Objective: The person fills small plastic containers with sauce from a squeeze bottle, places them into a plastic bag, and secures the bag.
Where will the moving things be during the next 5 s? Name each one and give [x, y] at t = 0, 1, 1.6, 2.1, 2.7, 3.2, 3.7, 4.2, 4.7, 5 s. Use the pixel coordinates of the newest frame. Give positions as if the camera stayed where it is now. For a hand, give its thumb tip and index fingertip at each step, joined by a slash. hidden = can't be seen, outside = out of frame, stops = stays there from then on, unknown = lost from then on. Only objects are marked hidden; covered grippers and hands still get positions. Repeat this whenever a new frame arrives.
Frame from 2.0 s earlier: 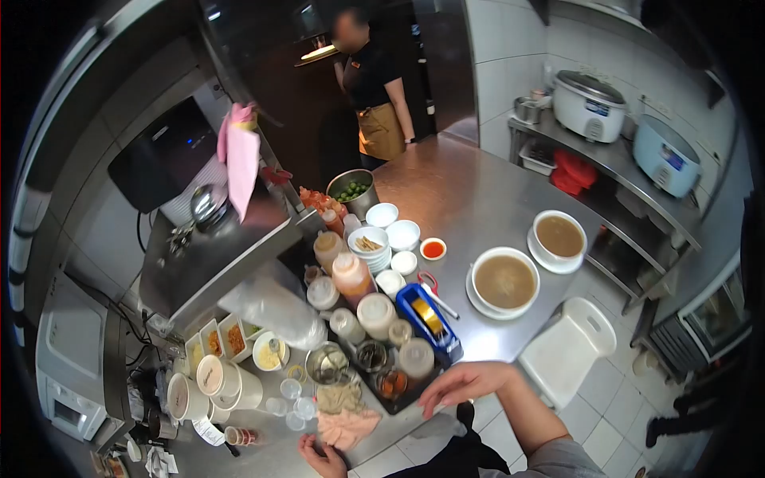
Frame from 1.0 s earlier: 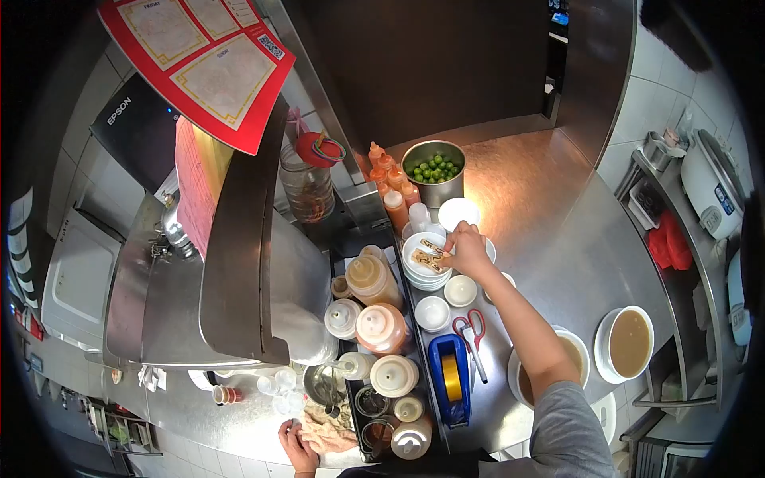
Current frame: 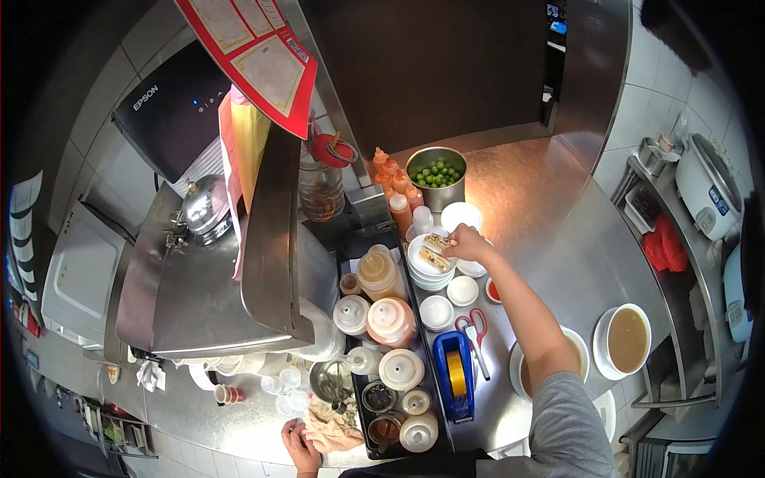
wooden clothespin: hidden hidden hidden hidden hidden [210, 445] [208, 464] outside [509, 434] [515, 409]
wooden clothespin with markings: [440, 241] hidden hidden hidden hidden hidden hidden hidden [431, 254] [431, 254]
left hand: [307, 437]/[303, 429] [307, 437]/[300, 427] [260, 473]/[249, 469] [219, 456]/[221, 453] [206, 441]/[212, 424] [215, 443]/[217, 439] [217, 469]/[219, 464] outside [498, 424]/[491, 419] [502, 403]/[494, 399]
right hand: [443, 261]/[447, 246] [441, 268]/[445, 242] outside [242, 459]/[217, 445] [241, 457]/[218, 442] [240, 457]/[217, 442] [240, 461]/[216, 446] outside outside outside

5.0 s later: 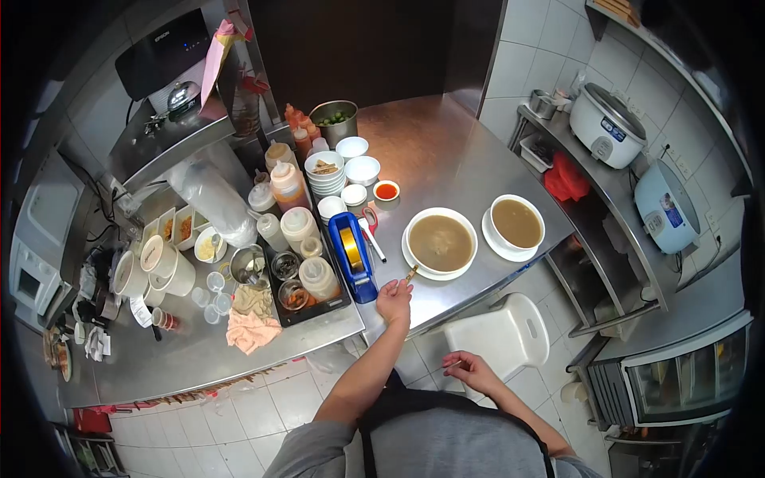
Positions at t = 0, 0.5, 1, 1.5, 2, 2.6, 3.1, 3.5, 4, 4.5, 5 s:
white bowl of chunky soup on a saucer: [440, 244] [440, 241] [447, 217] [447, 173] [435, 145] [431, 138] stops
white bowl of smooth soup on a saucer: [515, 225] [515, 225] [516, 225] [510, 214] [487, 185] [477, 175] stops
wooden clothespin: [411, 274] [409, 274] [415, 245] [425, 199] [418, 168] [413, 161] stops
white plastic chair: [496, 338] [496, 338] [496, 338] [496, 338] [496, 338] [496, 338] [496, 338] [496, 338] [496, 338] [497, 342] [535, 340]
left hand: [403, 281]/[396, 281] [434, 277]/[435, 277] [437, 248]/[441, 251] [444, 201]/[446, 202] [436, 171]/[438, 172] [436, 184]/[439, 184] [308, 370]/[329, 364] [224, 439]/[237, 432] [408, 359]/[421, 354] [554, 235]/[561, 222] [553, 228]/[557, 221]
right hand: [449, 371]/[444, 360] [516, 275]/[520, 270] [525, 258]/[530, 254] [521, 245]/[526, 240] [497, 215]/[504, 211] [480, 209]/[480, 205] [319, 375]/[312, 368] [245, 344]/[246, 340] [438, 346]/[441, 341] [549, 324]/[555, 325] [587, 334]/[590, 342]

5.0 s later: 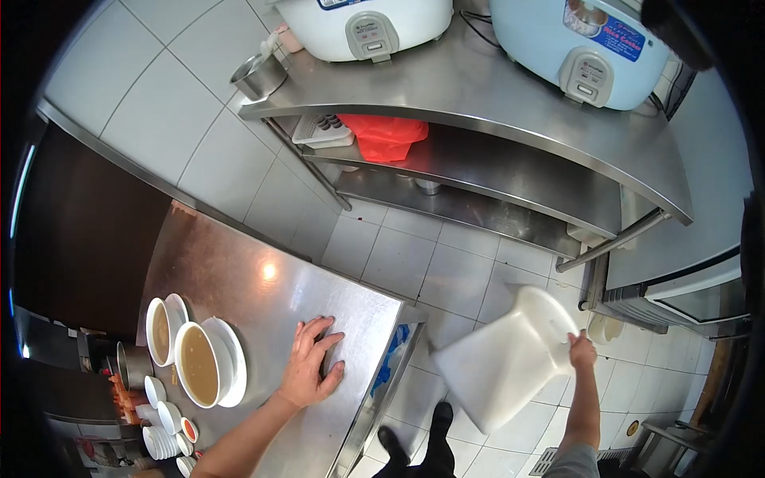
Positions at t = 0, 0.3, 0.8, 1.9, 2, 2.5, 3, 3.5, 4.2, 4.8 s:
white plastic chair: [504, 361] [525, 310] [476, 263] hidden hidden hidden hidden hidden hidden hidden
small cup of dark sauce: hidden hidden hidden hidden hidden [177, 418] hidden hidden outside outside
left hand: [341, 365]/[341, 338] [342, 362]/[341, 335] [337, 356]/[326, 320] [295, 325]/[294, 311] [297, 325]/[294, 311] [253, 456]/[262, 420] outside outside outside outside
right hand: [570, 335]/[581, 335] [587, 317]/[596, 318] [522, 274]/[551, 267] [325, 128]/[327, 126] [316, 129]/[318, 128] [196, 394]/[185, 388] unknown

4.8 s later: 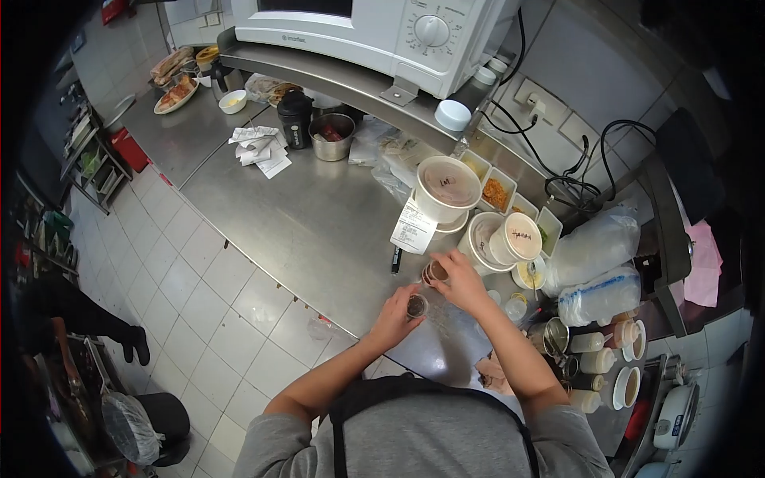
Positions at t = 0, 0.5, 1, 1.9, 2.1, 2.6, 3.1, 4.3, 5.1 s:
small cup of dark sauce: [416, 307] [419, 318] [402, 290] stops
small cup of brown sauce: [439, 271] [422, 311] [401, 280] stops
stacked small cups of red sauce: [429, 277] [429, 277] [429, 277] [429, 277] [429, 277] [442, 302] [454, 328] [567, 332] hidden
clear plastic bag: hidden hidden hidden [589, 257] [517, 289] [447, 266] [455, 274] [509, 341] [465, 316]
left hand: [423, 317]/[418, 285] [423, 323]/[429, 291] [578, 319]/[603, 297] [582, 174]/[576, 183] [487, 219]/[474, 201] [402, 308]/[414, 298] [400, 302]/[408, 296] [483, 312]/[499, 286] [491, 316]/[502, 280]
right hand: [433, 280]/[435, 256] [429, 330]/[440, 302] [645, 301]/[643, 305] [583, 313]/[627, 310] [539, 305]/[547, 292] [432, 275]/[437, 259] [452, 327]/[461, 317] [572, 369]/[580, 303] [498, 319]/[488, 312]

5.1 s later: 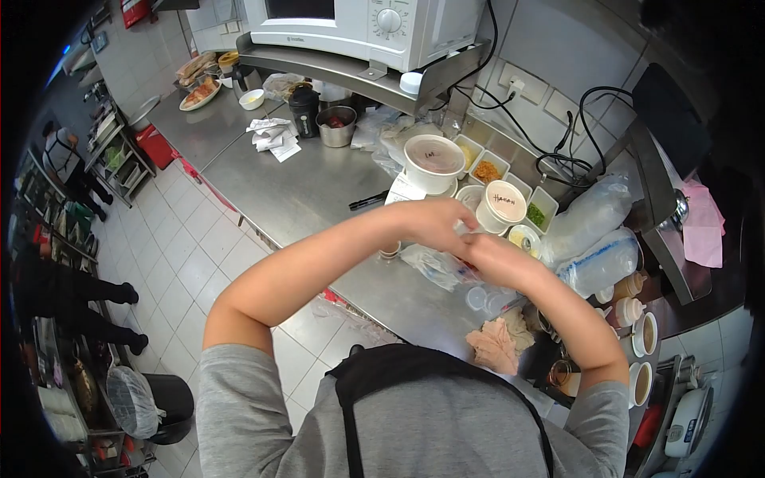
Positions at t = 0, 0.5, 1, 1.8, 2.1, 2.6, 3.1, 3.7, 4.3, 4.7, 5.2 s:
small cup of dark sauce: [390, 255] [390, 255] [383, 257] hidden hidden hidden hidden [413, 217] hidden hidden hidden
small cup of brown sauce: [390, 247] [390, 247] [384, 250] hidden hidden hidden hidden [417, 213] hidden hidden hidden
stacked small cups of red sauce: hidden hidden [433, 313] [424, 274] stops
clear plastic bag: [440, 265] [442, 297] [430, 308] [443, 300] [441, 297] [416, 279] [406, 257] [421, 236] [421, 236] [417, 237] [424, 232]
small flat yellowish packet: hidden hidden hidden hidden hidden hidden hidden hidden [454, 221] [439, 230] [425, 239]
left hand: [456, 253]/[471, 226] [432, 268]/[460, 259] [415, 300]/[425, 293] [437, 282]/[457, 256] [437, 275]/[459, 245] [405, 252]/[431, 232] [352, 159]/[372, 149] [339, 120]/[343, 115] [422, 208]/[428, 191] [407, 228]/[431, 215] [416, 243]/[443, 228]
right hand: [472, 267]/[463, 261] [445, 286]/[439, 289] [386, 264]/[377, 247] [431, 293]/[425, 290] [420, 290]/[414, 286] [403, 271]/[398, 265] [411, 265]/[414, 258] [472, 269]/[479, 248] [440, 200]/[446, 191] [429, 246]/[430, 239] [410, 263]/[418, 255]

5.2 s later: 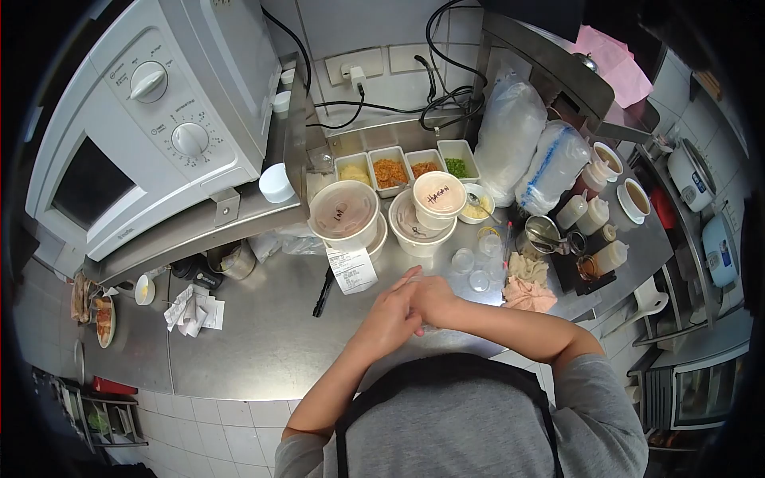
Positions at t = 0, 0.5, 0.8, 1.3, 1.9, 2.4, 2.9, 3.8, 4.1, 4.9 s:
clear plastic bag: [410, 298] [413, 290] [413, 282] stops
small clear plastic cup: [489, 245] [493, 246] [495, 247] [515, 258] [505, 308] [498, 295] [487, 294] [466, 292] [479, 295] [492, 284]
large squeeze bottle of brown sauce: hidden hidden [598, 154] [598, 154] [586, 157] [579, 159] [676, 213] [550, 307] [549, 303] [569, 296]
left hand: [414, 315]/[421, 279] [389, 296]/[394, 257] [476, 278]/[496, 247] [534, 260]/[536, 257] [509, 311]/[509, 312] [504, 294]/[503, 291] [471, 264]/[470, 266] [475, 301]/[474, 262] [482, 306]/[479, 267] [506, 295]/[489, 256]
right hand: [415, 322]/[413, 308] [471, 265]/[463, 264] [502, 243]/[498, 238] [606, 174]/[602, 170] [580, 160]/[575, 151] [593, 150]/[592, 146] [700, 216]/[685, 175] [542, 327]/[534, 287] [537, 321]/[534, 283] [561, 313]/[551, 284]

